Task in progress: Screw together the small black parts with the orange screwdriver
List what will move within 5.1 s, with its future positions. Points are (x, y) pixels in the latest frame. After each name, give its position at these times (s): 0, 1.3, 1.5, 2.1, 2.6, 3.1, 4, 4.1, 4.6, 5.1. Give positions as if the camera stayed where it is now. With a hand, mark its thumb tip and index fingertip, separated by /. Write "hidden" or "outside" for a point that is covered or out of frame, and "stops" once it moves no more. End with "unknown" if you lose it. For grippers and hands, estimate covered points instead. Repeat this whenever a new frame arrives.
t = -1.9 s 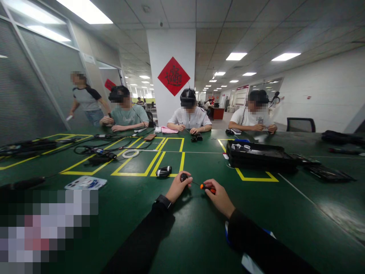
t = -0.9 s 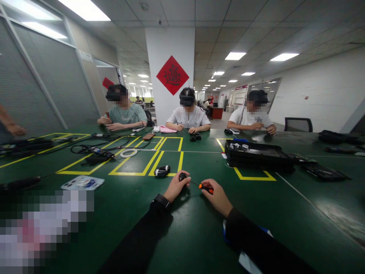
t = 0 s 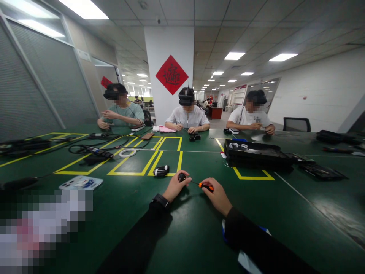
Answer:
right hand: (206, 188)/(202, 185) (204, 189)/(202, 185) (204, 190)/(202, 186) (204, 188)/(202, 186) (205, 187)/(205, 185) (204, 187)/(203, 183) (203, 190)/(200, 187) (202, 190)/(201, 186) (211, 179)/(206, 180) (208, 184)/(208, 184)

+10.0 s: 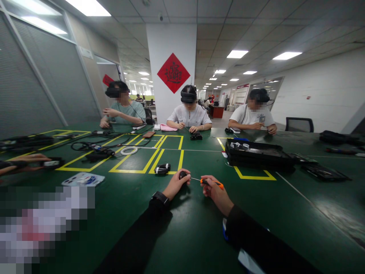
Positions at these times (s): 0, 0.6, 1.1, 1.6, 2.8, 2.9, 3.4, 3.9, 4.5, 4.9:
left hand: (190, 176)/(190, 173) (184, 170)/(189, 173) (184, 170)/(189, 173) (189, 175)/(190, 173) stops
right hand: (208, 181)/(204, 179) (209, 182)/(204, 178) (209, 181)/(204, 178) (208, 181)/(205, 180) (205, 186)/(203, 184) (205, 186)/(202, 185) stops

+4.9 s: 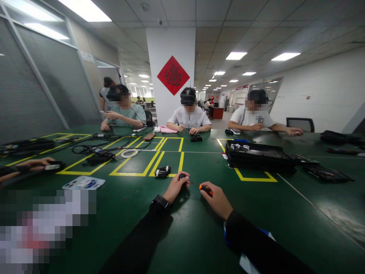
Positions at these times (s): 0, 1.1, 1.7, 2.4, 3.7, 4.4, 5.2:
left hand: (188, 177)/(189, 176) (190, 178)/(191, 177) (190, 178)/(190, 178) (190, 178)/(190, 178) (189, 178)/(190, 177) (193, 183)/(191, 178) (192, 181)/(191, 178)

